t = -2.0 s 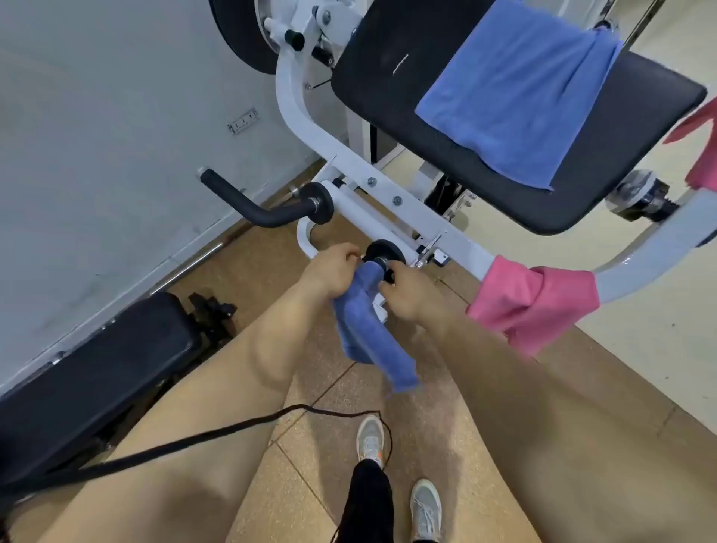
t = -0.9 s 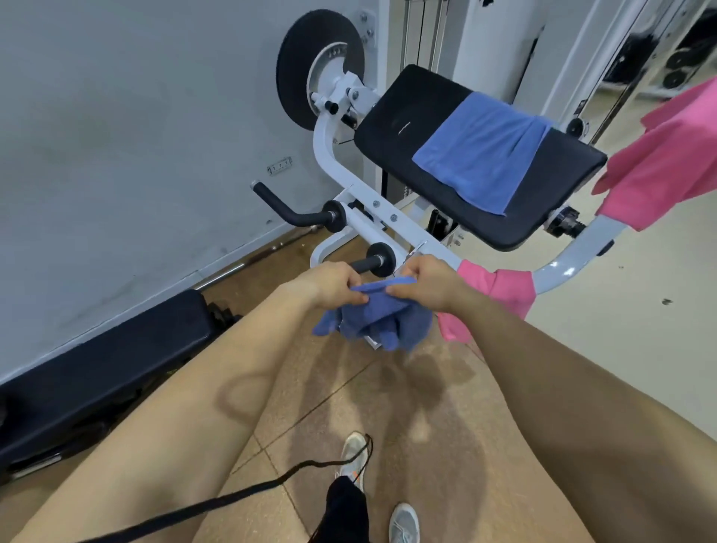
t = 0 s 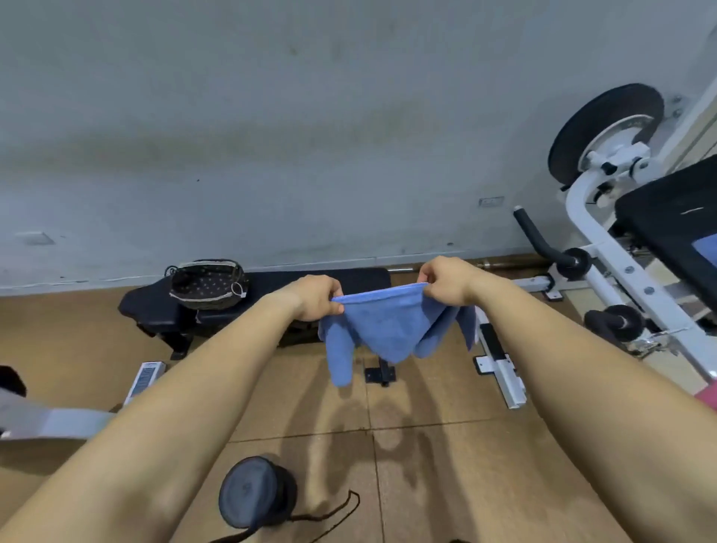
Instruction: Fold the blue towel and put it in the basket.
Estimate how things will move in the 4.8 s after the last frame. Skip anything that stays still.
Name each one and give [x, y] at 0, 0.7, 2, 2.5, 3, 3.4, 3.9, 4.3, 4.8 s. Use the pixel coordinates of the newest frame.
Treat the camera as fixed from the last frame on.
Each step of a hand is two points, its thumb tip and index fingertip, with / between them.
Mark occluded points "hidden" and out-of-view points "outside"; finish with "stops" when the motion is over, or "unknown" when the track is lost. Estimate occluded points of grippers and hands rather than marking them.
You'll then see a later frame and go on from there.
blue towel: [392, 322] [318, 253] [272, 271] [304, 298] [304, 298] [298, 292] [298, 297] [299, 298] [313, 304]
left hand: [341, 310]/[335, 306] [277, 241]/[267, 240] [248, 263]/[240, 264] [289, 273]/[288, 275] [285, 270]/[286, 265] [275, 299]/[271, 286] [269, 285]/[259, 282] [310, 280]/[311, 274] [345, 281]/[355, 281]
right hand: [429, 286]/[424, 294] [340, 219]/[359, 220] [315, 259]/[318, 260] [334, 270]/[337, 274] [331, 269]/[337, 264] [289, 301]/[298, 291] [290, 302]/[297, 291] [319, 290]/[321, 285] [349, 292]/[352, 291]

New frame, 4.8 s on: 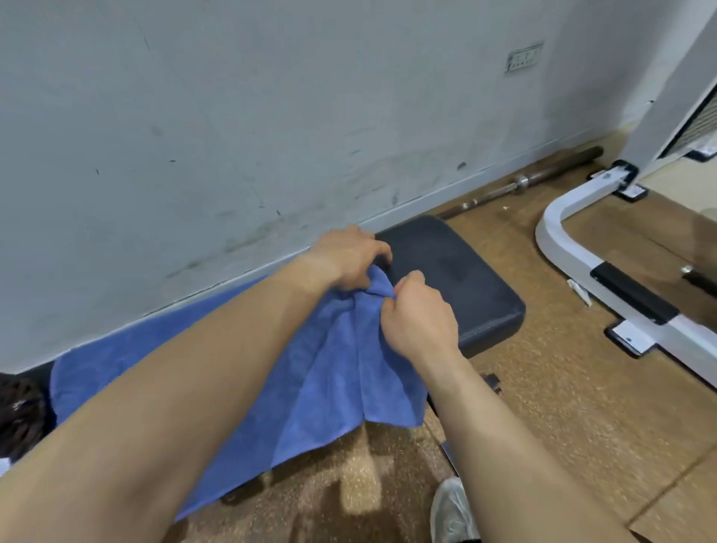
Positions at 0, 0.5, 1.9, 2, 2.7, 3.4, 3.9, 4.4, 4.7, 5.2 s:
blue towel: [297, 381] [289, 388] [340, 355] [325, 355] [315, 357] [252, 390] [261, 390] [254, 400] [260, 390] [311, 348]
left hand: [364, 276]/[388, 265] [351, 302]/[342, 289] [407, 224]/[409, 191] [388, 245]/[391, 215] [98, 492]/[109, 446] [101, 474]/[87, 458] [60, 542]/[34, 522] [45, 539]/[54, 529] [73, 485]/[84, 474] [79, 347]/[92, 331]
right hand: [397, 301]/[402, 295] [400, 288]/[399, 284] [491, 286]/[497, 258] [457, 285]/[462, 261] [153, 474]/[155, 434] [130, 513]/[90, 493] [134, 529]/[107, 492] outside [137, 494]/[137, 485] [198, 447]/[199, 447]

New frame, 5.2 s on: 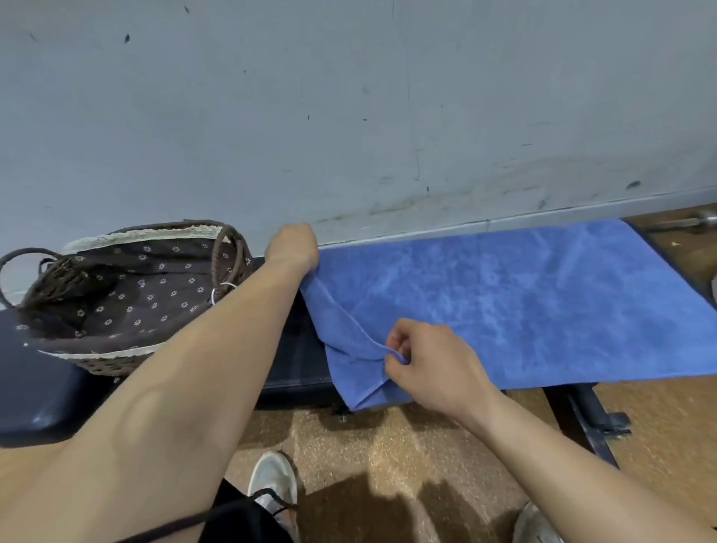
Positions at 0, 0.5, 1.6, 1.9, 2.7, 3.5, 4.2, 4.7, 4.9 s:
blue towel: [499, 308] [531, 298] [575, 319] [563, 315] [561, 340] [555, 333] [560, 334] [568, 337] [537, 342]
left hand: [296, 250]/[301, 242] [359, 232]/[365, 225] [609, 201]/[606, 200] [604, 215]/[596, 209] [504, 279]/[514, 274] [517, 273]/[515, 264] [518, 308]/[509, 299] [445, 321]/[420, 330] [393, 297]/[395, 300]
right hand: [395, 354]/[395, 355] [497, 318]/[505, 320] outside outside [519, 264]/[515, 270] [523, 263]/[500, 274] [541, 280]/[522, 281] [644, 232]/[652, 272] [704, 174]/[713, 223]

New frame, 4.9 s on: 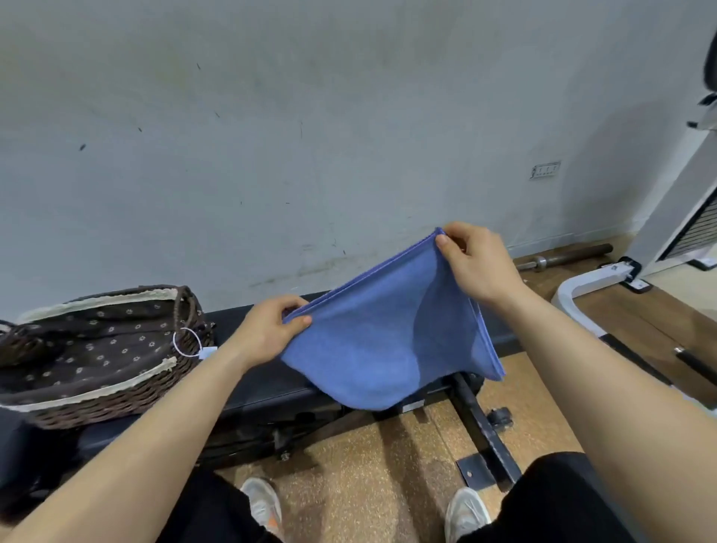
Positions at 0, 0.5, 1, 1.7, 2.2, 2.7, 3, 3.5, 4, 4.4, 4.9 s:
blue towel: [392, 330] [347, 327] [359, 329] [360, 306] [365, 316] [364, 316] [365, 317] [366, 319] [354, 339] [357, 339] [338, 336]
left hand: [310, 319]/[311, 320] [261, 278]/[257, 291] [289, 257]/[282, 272] [296, 272]/[296, 282] [310, 336]/[305, 339] [318, 336]/[304, 345] [343, 308]/[347, 300] [347, 317]/[333, 292] [306, 327]/[298, 306] [300, 339]/[284, 344] [301, 302]/[292, 301]
right hand: [442, 235]/[452, 257] [446, 242]/[455, 265] [420, 246]/[421, 264] [429, 254]/[418, 263] [432, 315]/[429, 312] [429, 323]/[427, 322] [377, 308]/[374, 293] [384, 312]/[393, 287] [385, 333]/[388, 308] [367, 355]/[361, 333] [338, 361]/[334, 336]

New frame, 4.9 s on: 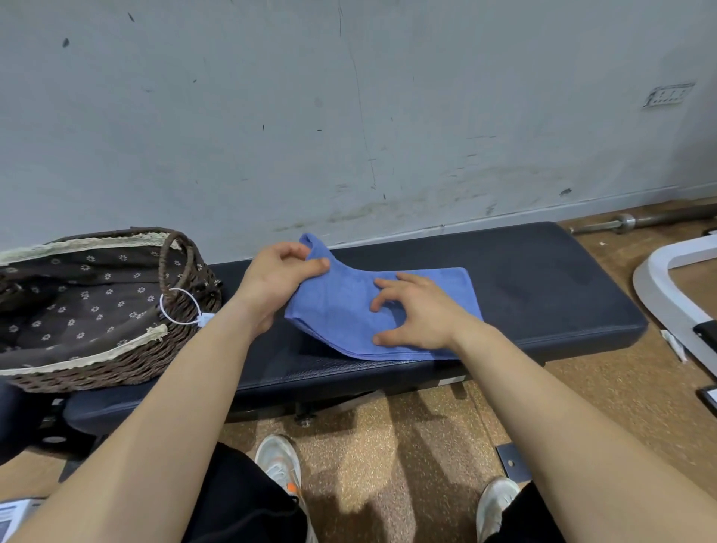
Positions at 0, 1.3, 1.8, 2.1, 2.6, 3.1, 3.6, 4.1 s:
blue towel: [375, 311] [428, 318] [399, 315] [398, 316] [382, 314] [384, 313] [381, 334] [381, 323]
left hand: [328, 264]/[317, 262] [428, 266]/[431, 268] [390, 289]/[391, 265] [387, 296]/[382, 265] [352, 314]/[326, 304] [368, 390]/[361, 341] [344, 368]/[351, 348] [343, 305]/[337, 310]
right hand: [373, 343]/[369, 309] [476, 277]/[464, 268] [412, 297]/[426, 265] [411, 302]/[425, 266] [397, 319]/[396, 298] [409, 393]/[394, 334] [416, 369]/[396, 349] [421, 310]/[427, 315]

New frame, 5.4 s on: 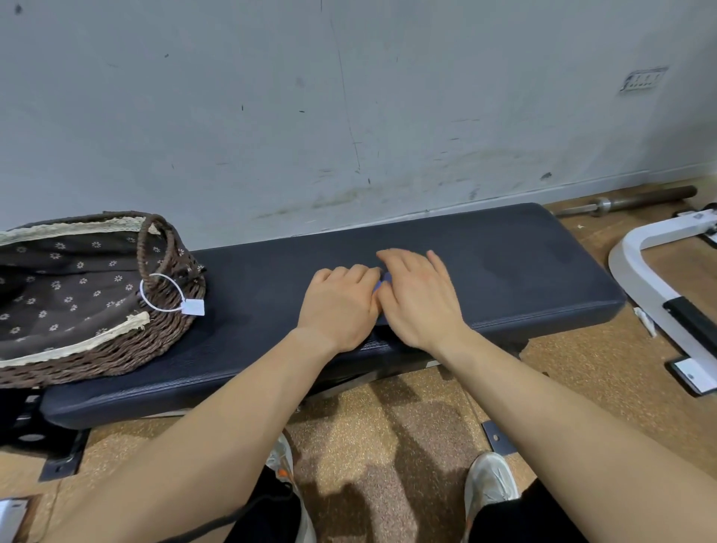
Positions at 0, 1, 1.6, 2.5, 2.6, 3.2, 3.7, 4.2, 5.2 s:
blue towel: [380, 287] [372, 316] [348, 349] outside outside [14, 293] outside [22, 299] [30, 302]
left hand: [377, 287]/[371, 279] [382, 345]/[373, 287] [320, 374]/[329, 319] outside outside outside outside [8, 316]/[17, 282] [11, 325]/[32, 272]
right hand: [389, 281]/[382, 260] [388, 311]/[388, 286] [378, 367]/[362, 334] outside/[13, 162] outside [22, 264]/[18, 250] [5, 294]/[10, 270] [38, 254]/[21, 239] [11, 206]/[12, 200]

